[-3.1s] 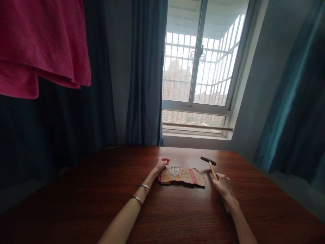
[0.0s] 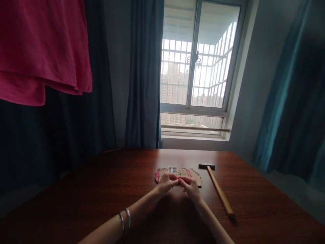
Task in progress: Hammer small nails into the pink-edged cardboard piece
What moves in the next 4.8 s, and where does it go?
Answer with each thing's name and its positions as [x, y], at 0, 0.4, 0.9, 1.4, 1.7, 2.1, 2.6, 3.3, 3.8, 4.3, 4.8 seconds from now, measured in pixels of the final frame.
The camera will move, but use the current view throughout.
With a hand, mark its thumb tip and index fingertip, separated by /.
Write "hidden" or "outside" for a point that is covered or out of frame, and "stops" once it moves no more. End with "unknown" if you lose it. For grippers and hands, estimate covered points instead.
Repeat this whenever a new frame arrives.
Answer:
wooden-handled hammer: [217, 188] [217, 188] [217, 188] [217, 188] [217, 188] [217, 188] [217, 188] [217, 188] [215, 183] [203, 173] [194, 173]
small metal nail: [178, 178] [184, 174] [179, 168] [178, 171] stops
left hand: [180, 181]/[180, 183] [169, 162]/[172, 166] [168, 157]/[171, 159] [169, 157]/[173, 161] [172, 159]/[175, 161] [178, 167]/[178, 164] [178, 168]/[178, 167] stops
right hand: [180, 179]/[177, 179] [184, 175]/[183, 175] [180, 166]/[178, 167] [179, 169]/[177, 168] [179, 170]/[176, 169] [179, 170]/[177, 171] [179, 170]/[177, 171] [197, 169]/[195, 165] [215, 182]/[215, 184] [201, 170]/[202, 175] [194, 171]/[195, 177]

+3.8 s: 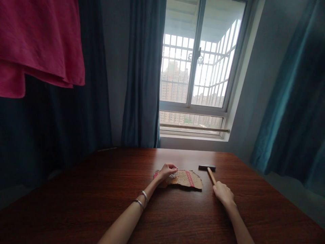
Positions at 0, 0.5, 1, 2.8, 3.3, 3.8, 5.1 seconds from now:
wooden-handled hammer: [218, 188] [208, 180] [199, 182] [197, 184] [197, 184] hidden [197, 185]
right hand: [216, 186]/[216, 188] [203, 174]/[204, 179] [197, 176]/[197, 182] [194, 178]/[194, 184] [193, 178]/[194, 184] unknown

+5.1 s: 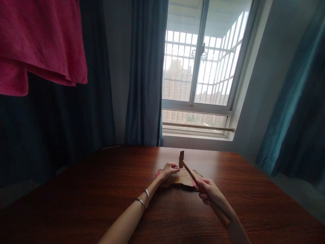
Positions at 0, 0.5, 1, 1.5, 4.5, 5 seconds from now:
wooden-handled hammer: [200, 186] [199, 184] [203, 183] [209, 180] [215, 189] [215, 189]
left hand: [180, 170]/[179, 170] [180, 170]/[179, 169] [175, 167]/[176, 162] [167, 169]/[169, 168] [168, 181]/[170, 176] [169, 178]/[169, 178]
right hand: [195, 178]/[196, 183] [196, 177]/[196, 183] [198, 177]/[200, 181] [206, 182]/[204, 177] [185, 175]/[181, 174] [186, 176]/[181, 176]

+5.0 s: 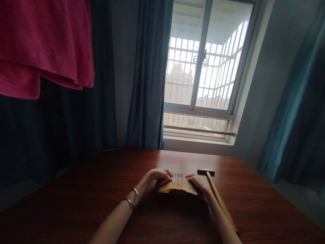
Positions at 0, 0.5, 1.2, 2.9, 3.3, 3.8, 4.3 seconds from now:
wooden-handled hammer: [217, 194] [217, 194] [217, 194] [217, 194] [217, 194] [217, 195] [197, 179]
pink-edged cardboard piece: [179, 186] [180, 191] [179, 195] [249, 197] [248, 194] [247, 192] [243, 191]
left hand: [171, 182]/[170, 182] [170, 184]/[173, 179] [168, 187]/[171, 183] [163, 167]/[163, 169] [209, 188]/[204, 181] [225, 196]/[216, 179] [200, 174]/[198, 161]
right hand: [188, 181]/[183, 181] [186, 179]/[183, 178] [186, 187]/[182, 185] [255, 193]/[260, 192] [241, 198]/[254, 199] [243, 200]/[254, 200] [241, 201]/[250, 196]

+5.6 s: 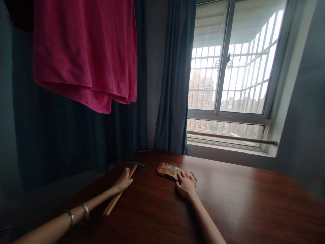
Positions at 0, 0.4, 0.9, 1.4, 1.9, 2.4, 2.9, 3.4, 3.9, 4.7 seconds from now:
small metal nail: hidden hidden hidden [177, 169] [176, 169] [176, 169] [177, 169] [174, 187] stops
small metal nail: hidden hidden hidden hidden [169, 169] [169, 169] [167, 169] [165, 187] hidden hidden
left hand: [130, 179]/[131, 173] [131, 180]/[130, 174] [131, 182]/[131, 176] [156, 175]/[158, 166] [168, 169]/[169, 169] [169, 168]/[170, 168] [168, 167]/[168, 169] [164, 191]/[163, 187] [170, 174]/[168, 174] [170, 168]/[171, 170]
right hand: [178, 182]/[178, 173] [177, 181]/[178, 174] [179, 171]/[180, 174] [180, 170]/[180, 170] [179, 171]/[176, 170] [178, 170]/[176, 172] [177, 167]/[177, 169] [176, 194]/[178, 189] [174, 176]/[175, 177] [178, 170]/[176, 172]

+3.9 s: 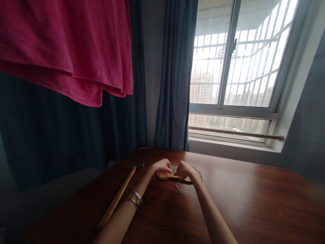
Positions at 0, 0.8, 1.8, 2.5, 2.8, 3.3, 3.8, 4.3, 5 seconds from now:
small metal nail: hidden [178, 168] [173, 184] stops
small metal nail: hidden [172, 167] [165, 185] [165, 187] [165, 187] [165, 187] hidden hidden hidden
small metal nail: hidden hidden hidden [177, 167] [178, 168] [177, 166] [173, 183] [174, 184] [176, 185]
small metal nail: hidden hidden hidden [174, 167] [174, 167] [173, 165] [169, 184] stops
left hand: [172, 173]/[170, 173] [172, 167]/[173, 168] [164, 190]/[161, 185] [174, 167]/[175, 167] [175, 167]/[176, 167] [175, 167]/[174, 167] [171, 188]/[166, 185] [175, 167]/[176, 166] [176, 166]/[176, 166]
right hand: [176, 175]/[178, 176] [180, 169]/[178, 170] [173, 186]/[177, 184] [180, 169]/[177, 168] [180, 168]/[178, 169] [178, 166]/[178, 168] [176, 185]/[179, 184] [179, 168]/[176, 165] [178, 166]/[177, 168]

